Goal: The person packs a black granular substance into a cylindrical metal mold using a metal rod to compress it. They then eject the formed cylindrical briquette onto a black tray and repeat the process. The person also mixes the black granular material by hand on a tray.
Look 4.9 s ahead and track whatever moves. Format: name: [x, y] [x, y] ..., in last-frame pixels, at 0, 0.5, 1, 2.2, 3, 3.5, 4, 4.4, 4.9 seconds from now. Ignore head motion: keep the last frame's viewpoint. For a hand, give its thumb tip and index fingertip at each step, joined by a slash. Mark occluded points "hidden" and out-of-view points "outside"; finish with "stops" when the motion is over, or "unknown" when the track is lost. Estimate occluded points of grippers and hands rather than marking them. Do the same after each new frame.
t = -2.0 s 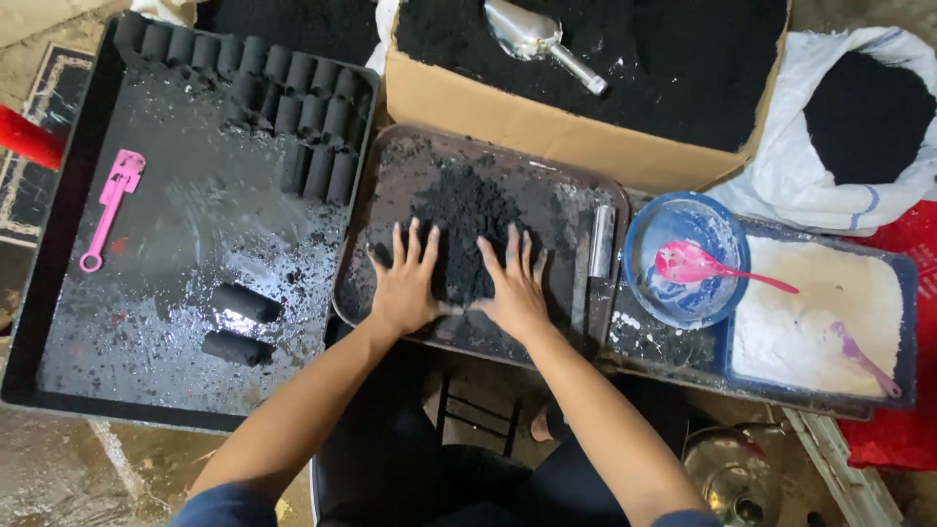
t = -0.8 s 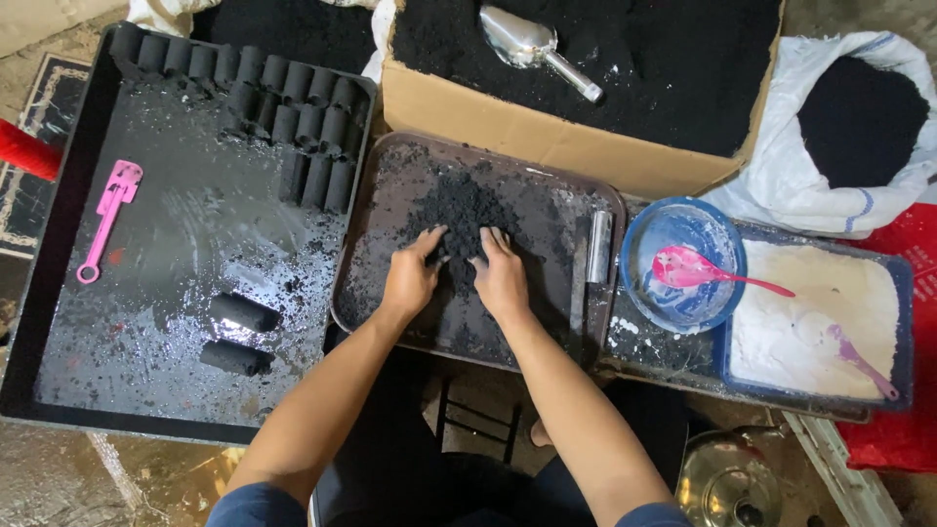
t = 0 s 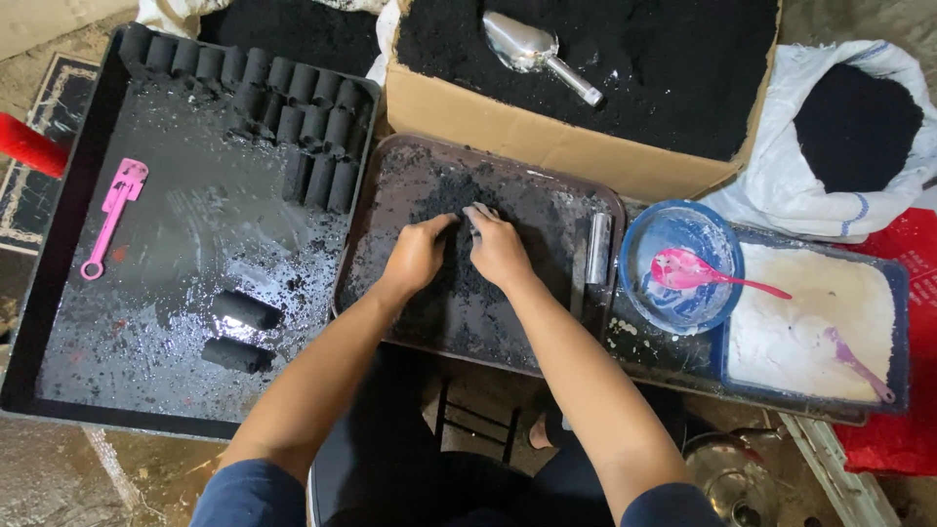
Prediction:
left hand: [442, 236]/[458, 215] [446, 294]/[445, 218] [432, 258]/[444, 222] [461, 265]/[428, 222] [439, 243]/[432, 203] [468, 256]/[458, 214] [468, 304]/[453, 224] [452, 287]/[456, 230] [436, 251]/[444, 220]
right hand: [479, 233]/[465, 210] [460, 291]/[469, 230] [482, 265]/[473, 234] [467, 263]/[498, 237] [503, 254]/[494, 224] [474, 252]/[486, 224] [482, 266]/[483, 238] [485, 293]/[482, 246] [497, 241]/[497, 217]

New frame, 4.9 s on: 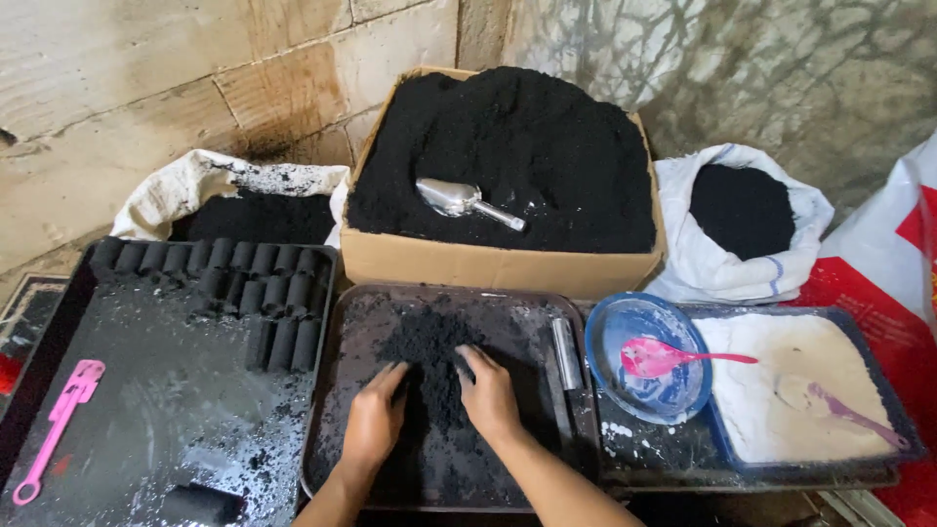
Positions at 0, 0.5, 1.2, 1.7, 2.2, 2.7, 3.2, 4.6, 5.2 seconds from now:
pile of black granular mixture: [432, 353] [427, 349] [433, 358] [433, 372] [429, 357] [426, 356] [428, 363] [418, 359] [425, 353]
left hand: [402, 396]/[406, 362] [429, 405]/[417, 352] [420, 386]/[380, 372] [428, 473]/[389, 387] [430, 421]/[392, 361] [419, 418]/[411, 357] [421, 423]/[414, 361] [426, 428]/[384, 351] [417, 384]/[389, 370]
right hand: [461, 372]/[457, 348] [441, 391]/[428, 368] [472, 377]/[479, 349] [486, 440]/[508, 402] [434, 399]/[464, 359] [438, 398]/[440, 368] [448, 410]/[442, 372] [435, 411]/[423, 345] [438, 401]/[438, 367]

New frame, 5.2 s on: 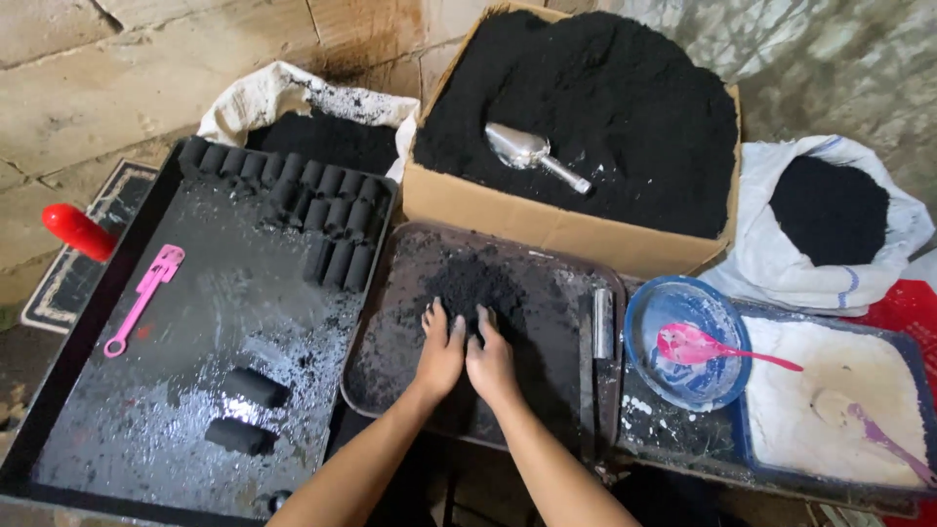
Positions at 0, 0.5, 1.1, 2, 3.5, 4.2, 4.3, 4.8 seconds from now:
cylindrical metal mold: [603, 324] [603, 324] [603, 324] [608, 323] [540, 383] [533, 375] [548, 381] [565, 382]
left hand: [459, 317]/[434, 301] [460, 336]/[459, 325] [448, 347]/[446, 306] [456, 372]/[452, 325] [516, 400]/[530, 362] [546, 397]/[541, 356] [556, 403]/[555, 365] [553, 401]/[566, 360]
right hand: [475, 337]/[480, 307] [481, 346]/[484, 343] [538, 353]/[547, 334] [595, 351]/[621, 338] [579, 394]/[575, 382] [582, 421]/[579, 397] [584, 421]/[575, 387] [571, 405]/[570, 364]

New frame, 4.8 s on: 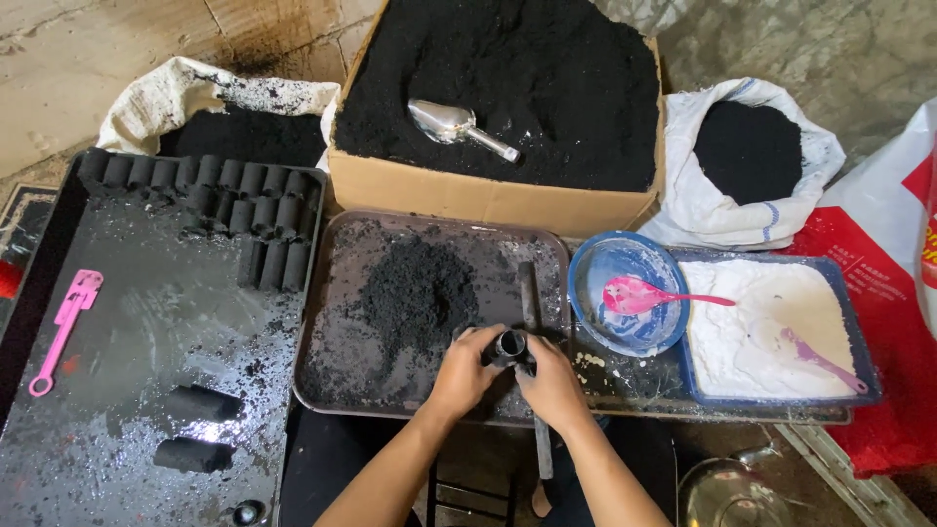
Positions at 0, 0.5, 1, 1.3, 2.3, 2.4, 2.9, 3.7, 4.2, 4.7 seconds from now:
left hand: [501, 368]/[508, 327] [505, 365]/[500, 330] [496, 365]/[499, 331] [488, 380]/[495, 334] [400, 325]/[400, 298] [399, 323]/[398, 298] [404, 312]/[402, 297] [402, 309]/[415, 292] [418, 313]/[425, 284] [426, 316]/[408, 289]
right hand: [516, 369]/[512, 330] [502, 362]/[509, 329] [491, 361]/[504, 340] [491, 356]/[503, 346] stops

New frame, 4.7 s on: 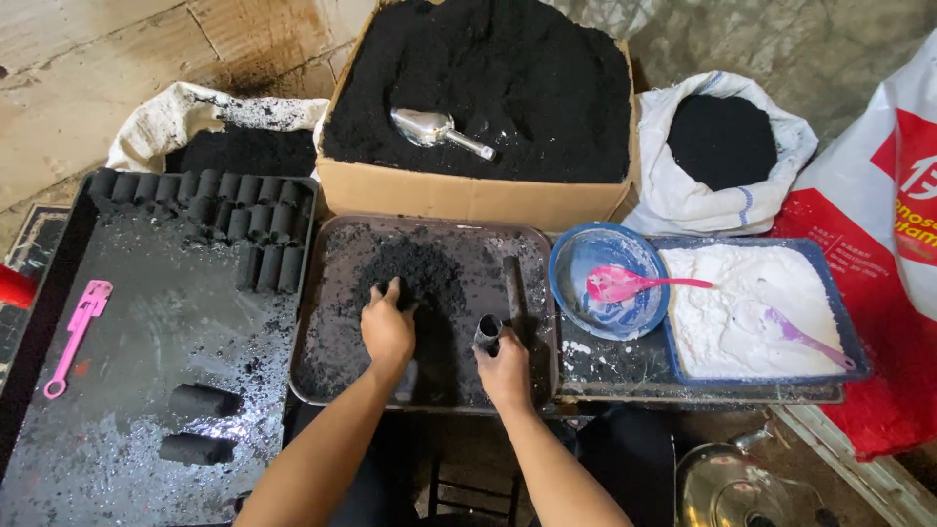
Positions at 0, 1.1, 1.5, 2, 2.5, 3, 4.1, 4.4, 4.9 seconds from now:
left hand: [412, 308]/[394, 283] [384, 315]/[399, 299] [405, 304]/[419, 294] [472, 310]/[496, 310] [483, 314]/[483, 325] [483, 319]/[484, 329] [479, 323]/[530, 309] [477, 322]/[524, 305] [453, 360]/[465, 314]

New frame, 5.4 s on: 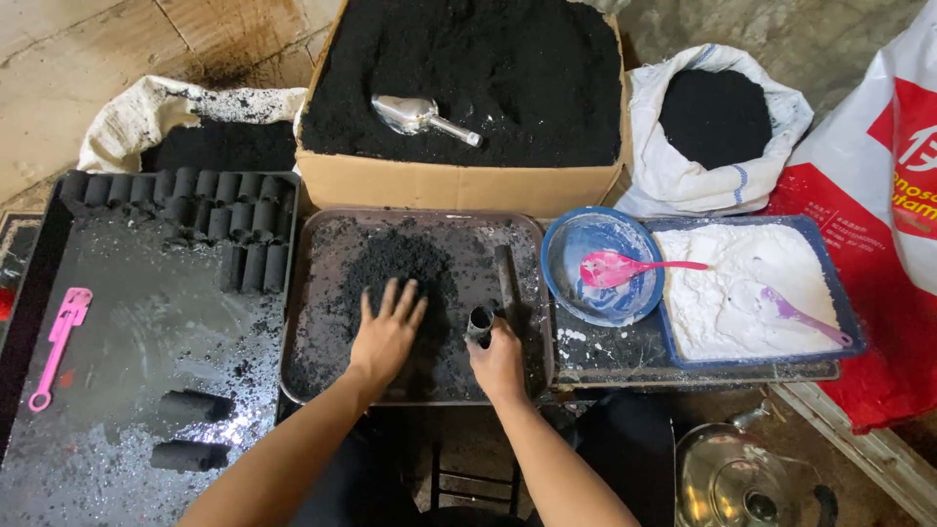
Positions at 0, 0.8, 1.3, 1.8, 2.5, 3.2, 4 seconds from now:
left hand: [405, 332]/[421, 304] [394, 313]/[413, 299] [460, 302]/[481, 306] [468, 309]/[474, 314] [472, 309]/[476, 319] [475, 308]/[470, 321] [437, 308]/[450, 283]

